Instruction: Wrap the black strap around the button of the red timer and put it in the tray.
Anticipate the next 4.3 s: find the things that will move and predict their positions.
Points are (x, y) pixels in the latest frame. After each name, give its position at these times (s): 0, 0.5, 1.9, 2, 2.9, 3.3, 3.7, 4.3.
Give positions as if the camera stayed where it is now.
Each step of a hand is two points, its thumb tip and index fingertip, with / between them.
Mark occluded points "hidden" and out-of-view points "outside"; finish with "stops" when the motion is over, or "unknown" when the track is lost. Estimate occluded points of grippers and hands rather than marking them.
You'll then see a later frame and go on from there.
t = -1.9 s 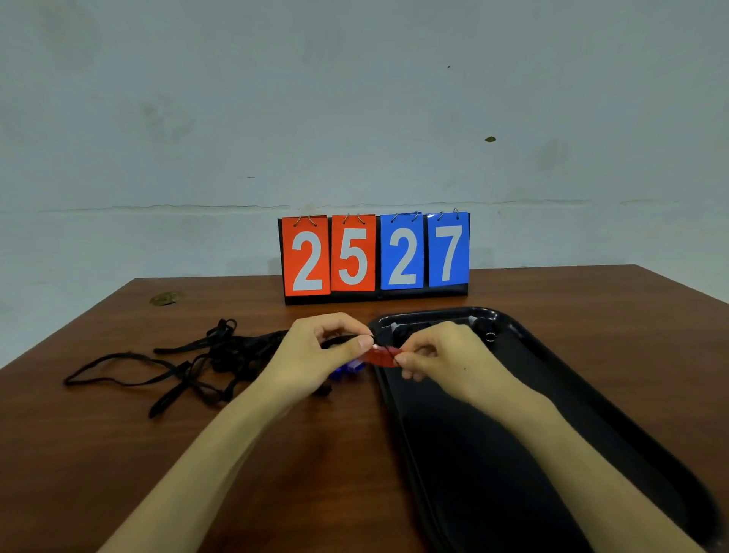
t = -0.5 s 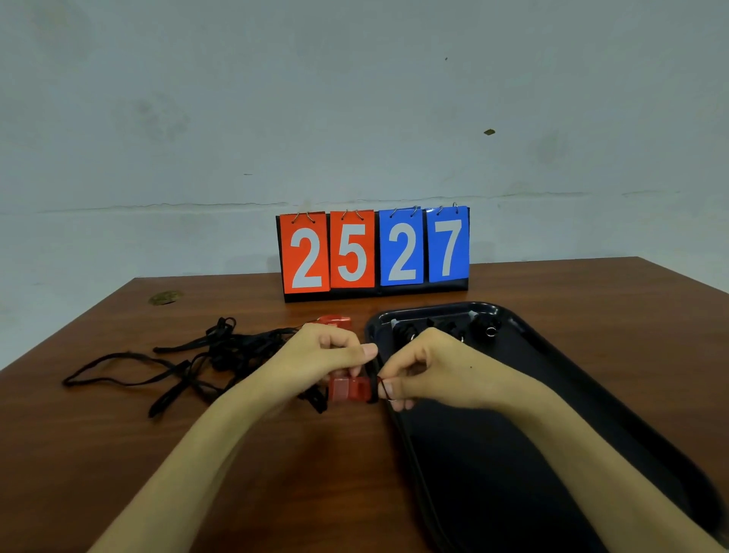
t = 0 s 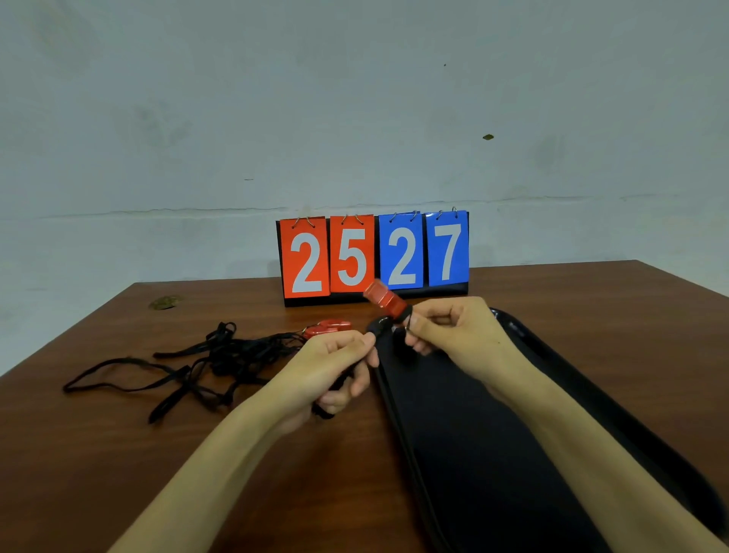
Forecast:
red whistle-shaped timer with black strap: (390, 302) (394, 333) (396, 326) (389, 337) (364, 347) (386, 331) (373, 349) (351, 382)
left hand: (375, 335)/(380, 366) (378, 338)/(382, 356) (385, 346)/(384, 367) (382, 344)/(377, 375) (365, 323)/(375, 361) (378, 348)/(384, 372) (394, 358)/(367, 391) (379, 344)/(368, 377)
right hand: (406, 320)/(396, 322) (406, 330)/(404, 331) (407, 329)/(404, 331) (399, 335)/(399, 337) (383, 357)/(384, 375) (406, 334)/(401, 338) (387, 368)/(391, 371) (370, 387)/(373, 406)

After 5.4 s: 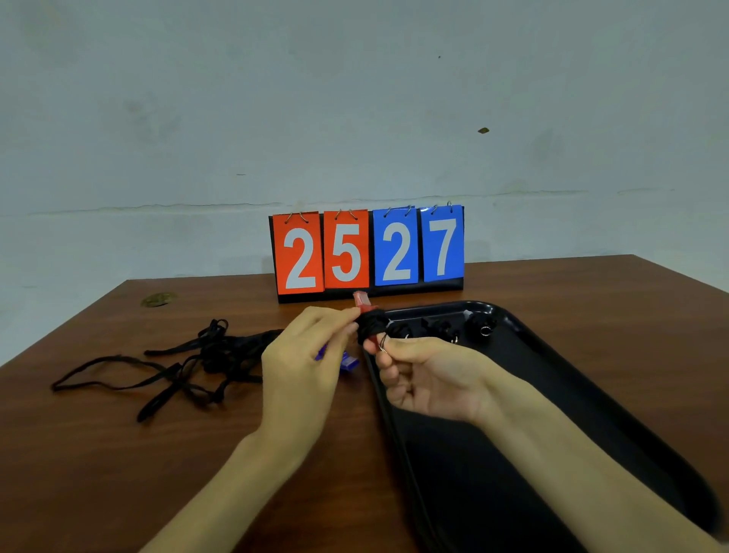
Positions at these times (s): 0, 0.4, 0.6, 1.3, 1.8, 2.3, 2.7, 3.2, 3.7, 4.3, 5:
red whistle-shaped timer with black strap: (369, 319) (370, 320) (371, 323) (374, 330) stops
left hand: (346, 325)/(353, 304) (352, 319)/(360, 301) (352, 324)/(359, 308) (355, 333)/(365, 325) (368, 342)/(370, 314) (360, 333)/(353, 321) (356, 324)/(347, 317) (364, 339)/(370, 334) (364, 334)/(375, 331) (365, 345)/(367, 339) (359, 335)/(363, 327)
right hand: (370, 344)/(361, 351) (373, 342)/(364, 349) (374, 346)/(363, 354) (375, 350)/(365, 359) (378, 354)/(365, 364) (374, 352)/(370, 356) (375, 353)/(368, 357) (375, 356)/(366, 365) (379, 353)/(374, 356) (376, 357)/(371, 362) (376, 351)/(366, 360)

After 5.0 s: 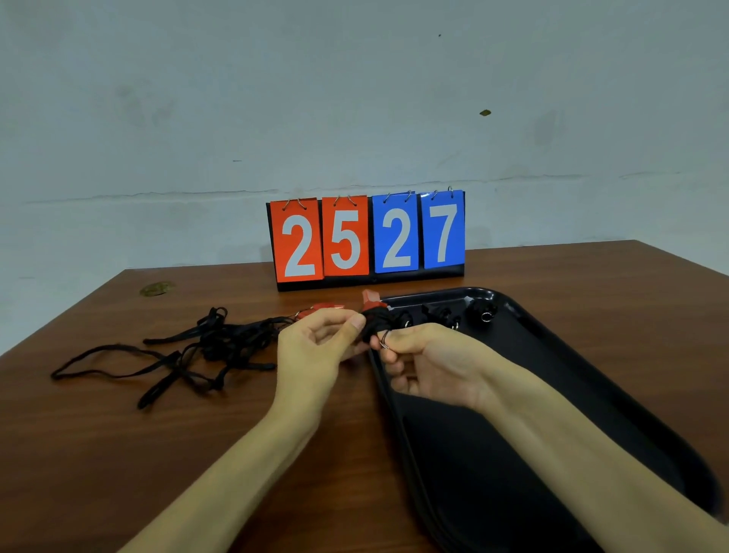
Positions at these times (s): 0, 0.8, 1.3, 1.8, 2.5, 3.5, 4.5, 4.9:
red whistle-shaped timer with black strap: (377, 316) (376, 306) (438, 333) (419, 382) stops
red whistle-shaped timer with black strap: hidden hidden hidden (308, 319) (313, 319) (419, 272) (418, 178) (420, 226)
left hand: (359, 321)/(363, 313) (349, 312)/(351, 296) (355, 341)/(372, 339) (280, 313)/(290, 306) (262, 310)/(272, 303) (279, 305)/(275, 298) (424, 259)/(425, 246) (305, 284)/(302, 278)
right hand: (376, 337)/(366, 346) (378, 329)/(372, 332) (448, 346)/(441, 368) (458, 352)/(482, 393) (302, 313)/(312, 311) (423, 243)/(411, 263) (408, 174)/(402, 178) (407, 226)/(409, 239)

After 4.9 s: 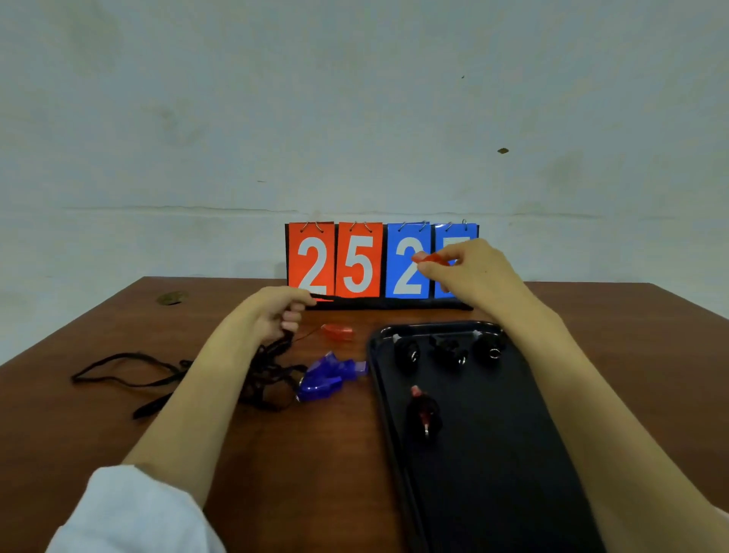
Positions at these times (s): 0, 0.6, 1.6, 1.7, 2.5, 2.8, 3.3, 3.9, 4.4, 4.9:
red whistle-shaped timer with black strap: (433, 260) (407, 292) (412, 341) (389, 371) (405, 320) (384, 373) (393, 324) (404, 335) (370, 372) (393, 326)
left hand: (316, 306)/(314, 300) (411, 305)/(430, 314) (385, 339)/(393, 342) (375, 333)/(384, 335) (409, 364)/(417, 382) (390, 343)/(388, 368) (381, 336)/(387, 371) (406, 377)/(410, 362) (365, 343)/(358, 338) (383, 336)/(386, 358)
right hand: (420, 260)/(421, 272) (400, 275)/(397, 282) (421, 342)/(422, 338) (403, 367)/(403, 366) (420, 328)/(422, 326) (398, 368)/(397, 367) (408, 339)/(405, 339) (420, 335)/(422, 334) (390, 370)/(389, 371) (407, 340)/(407, 344)

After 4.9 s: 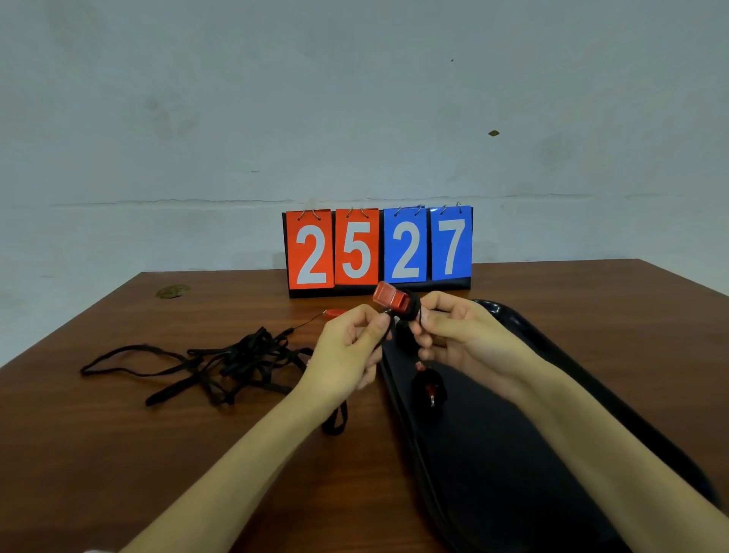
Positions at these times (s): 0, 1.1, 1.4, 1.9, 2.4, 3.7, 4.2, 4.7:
red whistle-shaped timer with black strap: (398, 301) (377, 364) (368, 357) (406, 302) (409, 335) (393, 319) (389, 332) (385, 337)
left hand: (388, 312)/(391, 334) (390, 321)/(368, 351) (388, 309)/(373, 351) (393, 325)/(401, 350) (401, 332)/(393, 341) (378, 329)/(383, 324) unknown
right hand: (411, 315)/(412, 318) (396, 358)/(395, 356) (390, 354)/(390, 355) (421, 311)/(419, 311) (406, 336)/(406, 336) (408, 339)/(411, 340) (404, 352)/(411, 352) (400, 358)/(405, 357)

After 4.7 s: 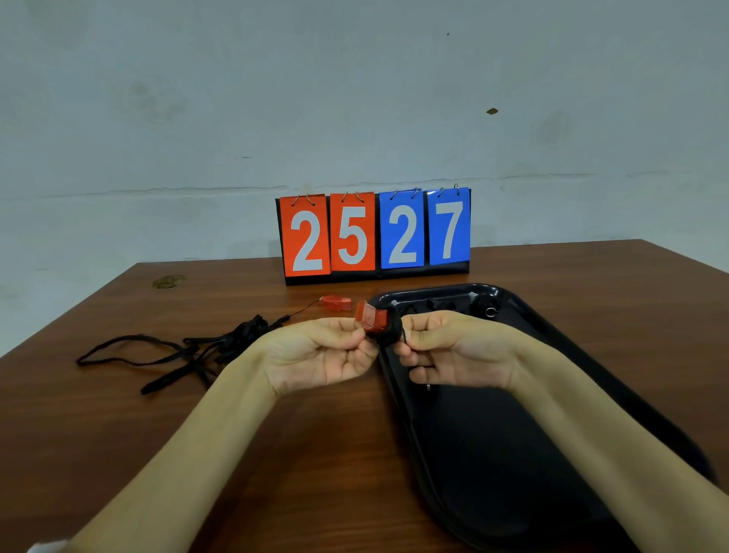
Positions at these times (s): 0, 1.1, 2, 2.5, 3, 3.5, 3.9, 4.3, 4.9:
red whistle-shaped timer with black strap: (425, 388) (425, 388) (425, 388) (422, 372) (447, 377) stops
red whistle-shaped timer with black strap: (379, 322) (386, 310) (398, 301) (504, 361) (497, 365) stops
red whistle-shaped timer with black strap: (335, 302) (335, 302) (335, 302) (335, 302) (335, 302) (326, 302) (310, 287) (413, 225) (443, 284)
left hand: (373, 336)/(378, 329) (372, 323)/(381, 311) (388, 328)/(399, 327) (427, 370)/(436, 336) (421, 352)/(423, 322) (293, 316)/(300, 313) (299, 305)/(286, 268) (279, 300)/(293, 293) (233, 273)/(250, 271)
right hand: (394, 342)/(398, 341) (400, 330)/(408, 329) (412, 317)/(408, 315) (515, 362)/(517, 368) (486, 321)/(502, 334) (322, 296)/(336, 283) (300, 290)/(303, 279) (409, 210)/(395, 217) (424, 278)/(443, 282)

